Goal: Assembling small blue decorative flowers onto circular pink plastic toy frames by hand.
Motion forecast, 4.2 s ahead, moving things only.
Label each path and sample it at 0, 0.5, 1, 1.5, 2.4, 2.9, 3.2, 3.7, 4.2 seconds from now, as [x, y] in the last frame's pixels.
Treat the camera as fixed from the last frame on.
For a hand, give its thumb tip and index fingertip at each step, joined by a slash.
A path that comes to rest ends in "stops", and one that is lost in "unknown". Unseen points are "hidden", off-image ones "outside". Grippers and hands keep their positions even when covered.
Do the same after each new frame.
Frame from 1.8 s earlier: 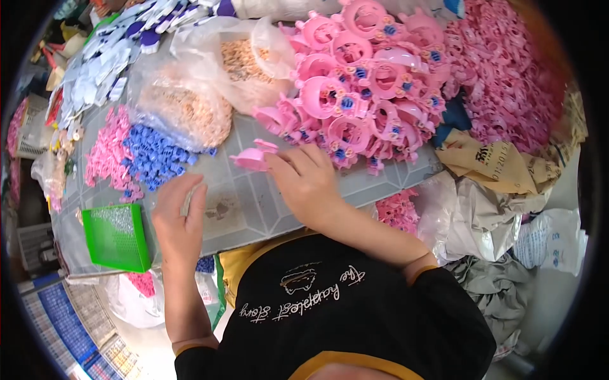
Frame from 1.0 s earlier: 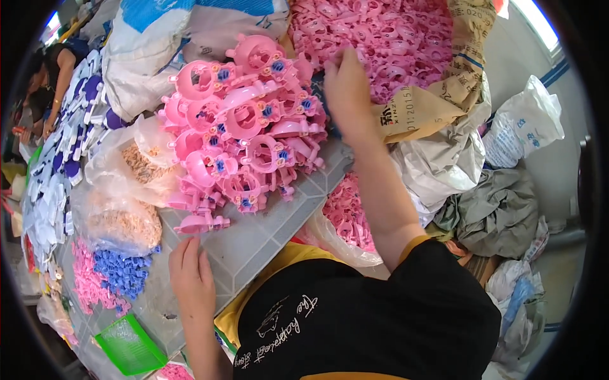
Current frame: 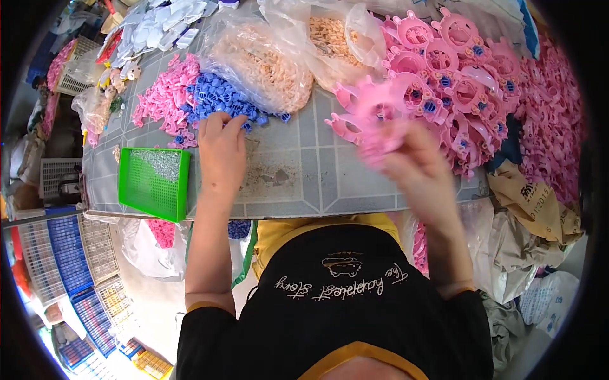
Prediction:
pink plastic toy frame: [383, 122] [294, 118] [289, 119] [274, 136] [288, 111] stops
small blue plastic flower: hidden [269, 140] [285, 141] [279, 154] [287, 133] stops
tiny beige plastic piece: hidden hidden hidden hidden [266, 108] [277, 130] [277, 129] [282, 132] [282, 130]
left hand: [239, 128]/[241, 119] [255, 140]/[251, 132] [279, 142]/[271, 131] [268, 75]/[269, 68] [263, 114]/[259, 104] [280, 140]/[273, 124] [273, 139]/[270, 126] [276, 137]/[279, 128] [278, 132]/[277, 124]
right hand: [389, 154]/[386, 130] [292, 143]/[290, 115] [289, 152]/[284, 115] [284, 151]/[278, 134] [296, 132]/[292, 113] [295, 136]/[290, 110] [297, 135]/[290, 111] [298, 138]/[291, 118] [297, 133]/[291, 118]

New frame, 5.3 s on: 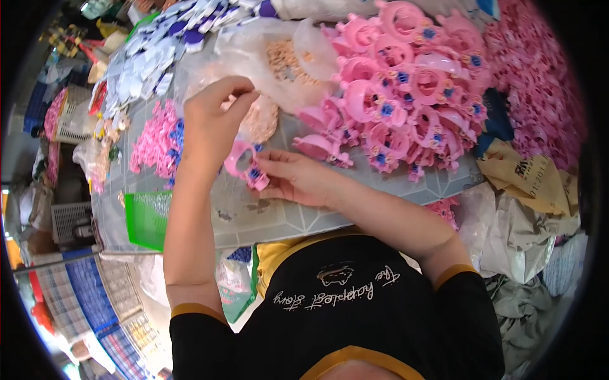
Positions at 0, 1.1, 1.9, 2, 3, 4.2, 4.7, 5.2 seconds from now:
pink plastic toy frame: [245, 162] [252, 182] [250, 183] [251, 185] [255, 184] [246, 177] [265, 167] [256, 160]
small blue plastic flower: [254, 174] [261, 186] [260, 187] [260, 187] [265, 185] [262, 184] [264, 181] [266, 178]
tiny beige plastic piece: hidden hidden [252, 196] [252, 197] [257, 194] [252, 190] [254, 184] [256, 179]
tiny beige plastic piece: [256, 91] [256, 178] [253, 178] [253, 178] [255, 177] [257, 172] hidden hidden
left hand: [250, 97]/[246, 88] [247, 184]/[248, 177] [245, 186]/[243, 178] [245, 185]/[244, 178] [246, 184]/[245, 175] [230, 181]/[230, 171] [177, 191]/[174, 183] [201, 174]/[200, 171]
right hand: [260, 160]/[249, 163] [265, 164]/[253, 173] [266, 164]/[250, 168] [266, 165]/[250, 172] [271, 159]/[252, 177] [265, 164]/[250, 172] [265, 182]/[261, 170] [266, 163]/[258, 162]

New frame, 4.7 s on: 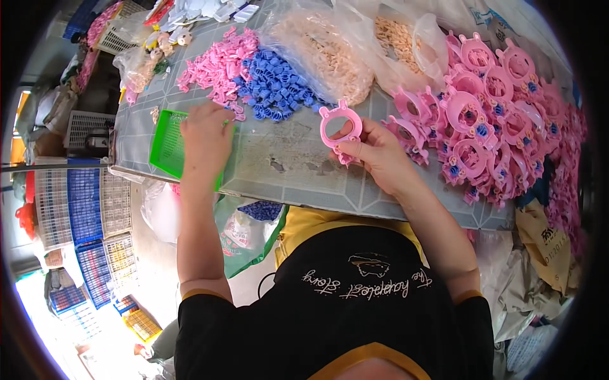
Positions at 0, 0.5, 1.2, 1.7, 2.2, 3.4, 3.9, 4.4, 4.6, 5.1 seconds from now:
pink plastic toy frame: [342, 130] [338, 119] [325, 177] [320, 183] [324, 149] [323, 158] [315, 151] [413, 100] [430, 111] [435, 133]
small pink plastic clip: hidden [271, 109] [309, 140] [328, 150] hidden hidden hidden hidden hidden hidden
left hand: [228, 121]/[229, 112] [268, 111]/[266, 108] [305, 142]/[310, 131] [315, 154]/[322, 145] [271, 116]/[272, 108] [316, 155]/[324, 139] [324, 155]/[330, 133] [309, 135]/[307, 114] [312, 141]/[313, 127] [313, 143]/[315, 133]
right hand: [338, 145]/[335, 132] [351, 127]/[339, 122] [334, 171]/[340, 155] [335, 182]/[330, 175] [334, 163]/[332, 142] [339, 170]/[328, 160] [338, 167]/[329, 153] [427, 125]/[436, 112] [436, 136]/[450, 119] [546, 139]/[547, 145]

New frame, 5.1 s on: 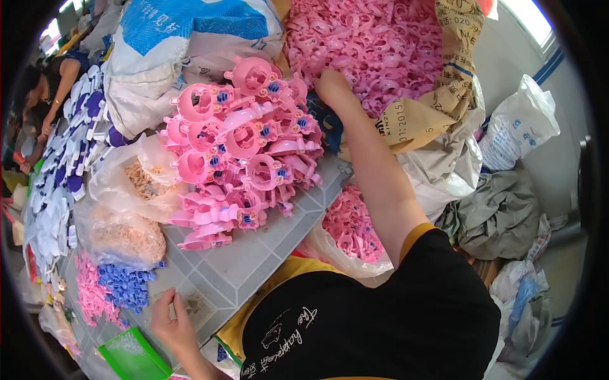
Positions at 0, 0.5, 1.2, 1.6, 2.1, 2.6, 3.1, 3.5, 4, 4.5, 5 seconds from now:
pink plastic toy frame: hidden [324, 57] [183, 295] [165, 280] [157, 284] [161, 281] [159, 274] [160, 274] [153, 266] [154, 269] [154, 272]
small blue plastic flower: hidden hidden hidden [175, 299] [172, 293] [174, 288] [173, 282] [175, 282] [166, 280] stops
tiny beige plastic piece: hidden hidden hidden hidden hidden hidden [122, 231] [113, 251] [153, 284] [158, 284] [160, 284]
left hand: [174, 298]/[169, 291] [183, 292]/[179, 287] [140, 314]/[135, 309] [173, 305]/[164, 294] [168, 294]/[146, 287] [120, 239]/[118, 234] [123, 239]/[119, 235] [112, 257]/[107, 254] [154, 290]/[147, 286] [160, 289]/[153, 284] [161, 291]/[154, 286]
right hand: [311, 76]/[319, 76] [340, 67]/[340, 71] [197, 300]/[169, 264] [164, 260]/[154, 275] [165, 281]/[148, 273] [171, 277]/[162, 275] [170, 273]/[161, 271] [171, 271]/[162, 269] [169, 271]/[159, 261] [172, 278]/[159, 264] [171, 278]/[160, 267]

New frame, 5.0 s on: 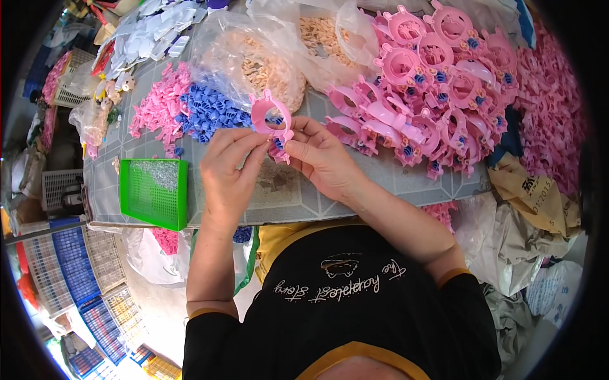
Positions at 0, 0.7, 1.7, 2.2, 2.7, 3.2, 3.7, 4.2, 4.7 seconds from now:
pink plastic toy frame: [273, 122] [276, 116] [265, 133] [260, 110] [267, 129] [266, 136] [271, 156] [273, 158] [275, 154]
small blue plastic flower: [278, 143] [281, 138] [271, 147] [274, 146] [277, 145] [276, 150] [281, 158] stops
tiny beige plastic piece: hidden hidden [310, 44] [303, 137] [255, 133] [273, 136] [275, 147] [276, 151] hidden
left hand: [263, 145]/[262, 136] [255, 137]/[256, 122] [303, 47]/[307, 37] [293, 136]/[304, 121] [255, 144]/[252, 131] [263, 141]/[263, 132] [263, 152]/[268, 143] [265, 158]/[270, 152] [207, 157]/[211, 144]
right hand: [288, 142]/[281, 123] [293, 129]/[284, 121] [278, 130]/[270, 133] [283, 135]/[273, 131] [287, 131]/[272, 132] [290, 129]/[270, 135] [292, 129]/[271, 148] [289, 134]/[271, 152] [274, 167]/[271, 160]

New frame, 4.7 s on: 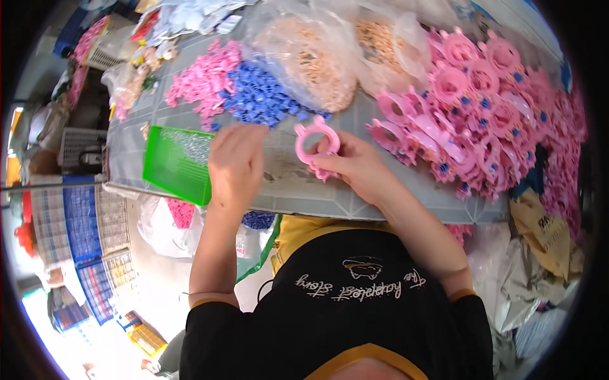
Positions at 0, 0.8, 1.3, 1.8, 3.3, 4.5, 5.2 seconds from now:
pink plastic toy frame: [318, 146] [316, 143] [302, 194] [300, 196] [293, 168] [293, 154] [461, 119]
small pink plastic clip: hidden [214, 104] [306, 161] [309, 164] [299, 143] [302, 143] hidden
left hand: [248, 137]/[255, 124] [227, 107]/[225, 103] [290, 162]/[295, 150] [295, 168]/[300, 159] [214, 104]/[208, 98] [303, 160]/[293, 129] [292, 149]/[292, 137]
right hand: [315, 159]/[312, 152] [314, 162]/[318, 141] [316, 190]/[313, 185] [314, 194]/[309, 187] [319, 172]/[310, 161] [318, 174]/[313, 159] [473, 117]/[485, 106]

